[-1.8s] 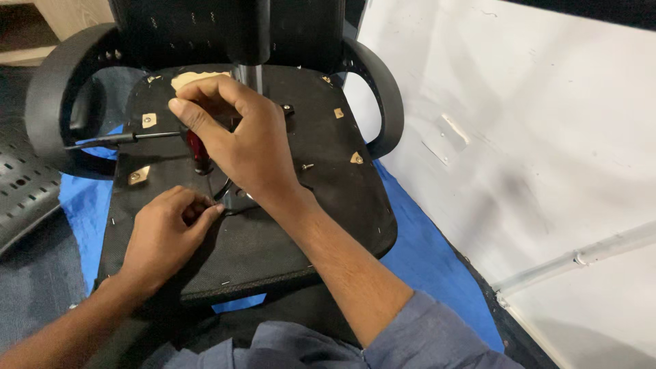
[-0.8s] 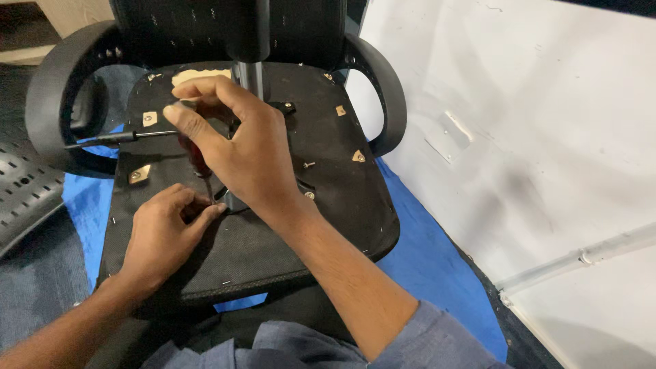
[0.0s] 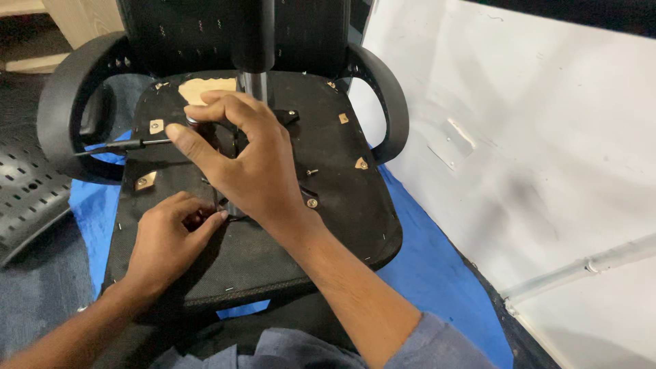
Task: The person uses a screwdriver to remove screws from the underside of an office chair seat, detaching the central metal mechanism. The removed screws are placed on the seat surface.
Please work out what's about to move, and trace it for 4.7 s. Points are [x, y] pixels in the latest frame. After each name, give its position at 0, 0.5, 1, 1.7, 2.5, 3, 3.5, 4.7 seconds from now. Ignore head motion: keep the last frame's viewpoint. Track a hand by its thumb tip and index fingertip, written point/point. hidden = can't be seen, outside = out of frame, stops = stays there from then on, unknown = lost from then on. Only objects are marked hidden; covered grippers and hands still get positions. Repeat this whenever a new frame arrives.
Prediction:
red-handled screwdriver: [208, 164] [209, 164] [206, 165] [208, 169] [204, 167] [203, 171] [202, 171] [188, 174]
right hand: [185, 139]/[198, 125] [184, 132]/[195, 127] [186, 134]/[193, 132] [188, 131]/[198, 131] [189, 135]/[190, 127] [175, 138]/[187, 134] [172, 145]/[189, 140] [161, 143]/[166, 134]

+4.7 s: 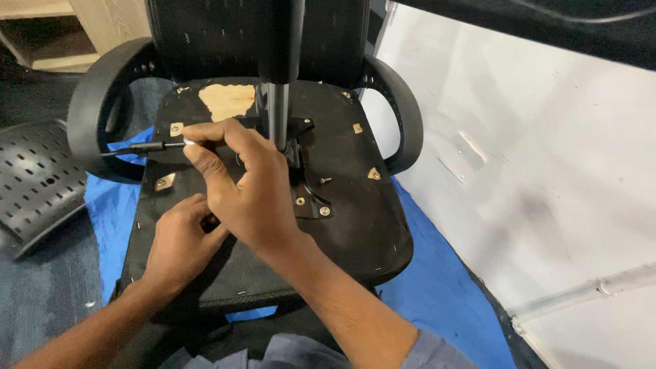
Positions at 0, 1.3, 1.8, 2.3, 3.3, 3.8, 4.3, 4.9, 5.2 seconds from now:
red-handled screwdriver: [209, 179] [226, 171] [226, 172] [224, 172] [224, 175] [219, 177] [223, 169] stops
left hand: [230, 222]/[216, 217] [237, 221]/[230, 213] [234, 223]/[232, 206] [233, 225]/[232, 206] [235, 222]/[229, 207] [232, 223]/[229, 210] [233, 222]/[228, 209] [232, 223]/[227, 210] [232, 223]/[225, 204]
right hand: [185, 148]/[191, 140] [213, 137]/[214, 127] [208, 138]/[213, 126] [208, 141]/[209, 132] [190, 153]/[209, 147] [188, 154]/[207, 146] [192, 141]/[211, 138] [197, 146]/[214, 141] [215, 141]/[212, 131]

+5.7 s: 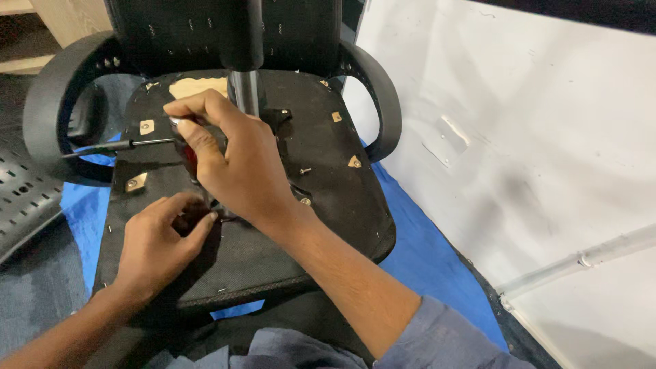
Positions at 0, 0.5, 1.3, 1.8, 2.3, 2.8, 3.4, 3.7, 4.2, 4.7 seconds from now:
red-handled screwdriver: [192, 162] [186, 166] [183, 169] [184, 167] [188, 159] [189, 163] [184, 167] [182, 167] [185, 165] [177, 168]
right hand: [181, 127]/[175, 114] [173, 132]/[162, 117] [146, 138]/[157, 135] [144, 141]/[161, 142] [136, 153]/[163, 137] [156, 133]/[164, 127] [146, 144]/[158, 139] [151, 131]/[159, 125] [172, 134]/[164, 126] [150, 135]/[151, 128]

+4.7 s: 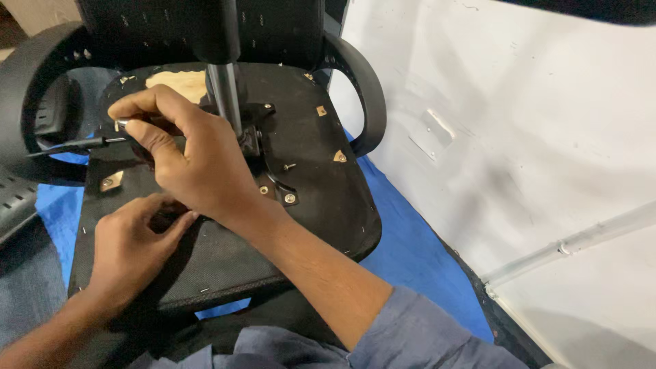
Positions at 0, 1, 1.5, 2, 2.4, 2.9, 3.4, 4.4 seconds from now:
right hand: [123, 129]/[124, 123] [118, 128]/[114, 125] [141, 130]/[132, 122] [133, 129]/[129, 125] [123, 115]/[129, 112] [127, 117]/[127, 114] [120, 124]/[123, 121] [144, 127]/[133, 122]

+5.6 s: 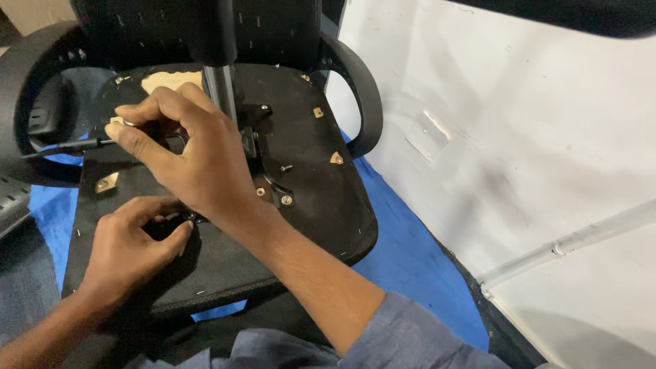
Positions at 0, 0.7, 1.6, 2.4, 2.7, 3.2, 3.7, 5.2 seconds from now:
red-handled screwdriver: [157, 164] [160, 157] [146, 155] [179, 147] [170, 149] [168, 149] [164, 156] [163, 157]
left hand: [186, 227]/[178, 203] [185, 222]/[177, 201] [180, 220]/[169, 209] [178, 216]/[176, 200] [179, 214]/[174, 200] [182, 216]/[173, 201] [187, 221]/[178, 206] [187, 219]/[182, 203]
right hand: [118, 135]/[126, 124] [138, 119]/[146, 112] [100, 132]/[109, 124] [125, 121]/[140, 113] [130, 131]/[129, 115] [123, 122]/[118, 107] [115, 125]/[119, 110] [126, 135]/[127, 115]

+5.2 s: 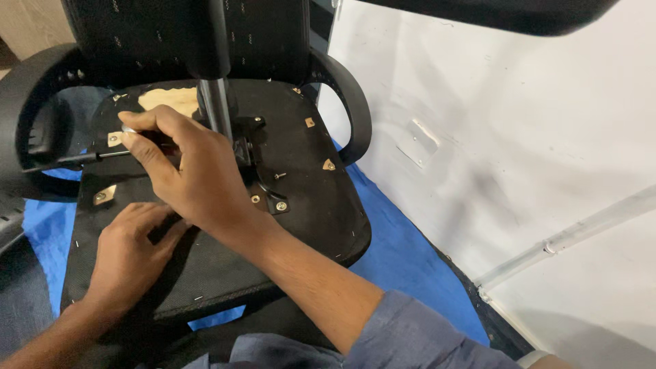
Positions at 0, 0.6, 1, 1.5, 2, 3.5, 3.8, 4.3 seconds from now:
right hand: [130, 144]/[130, 127] [127, 142]/[143, 130] [123, 144]/[133, 133] [117, 146]/[122, 131] [107, 141]/[117, 132] [116, 138]/[135, 131] [116, 142]/[130, 133] [131, 139]/[130, 125]

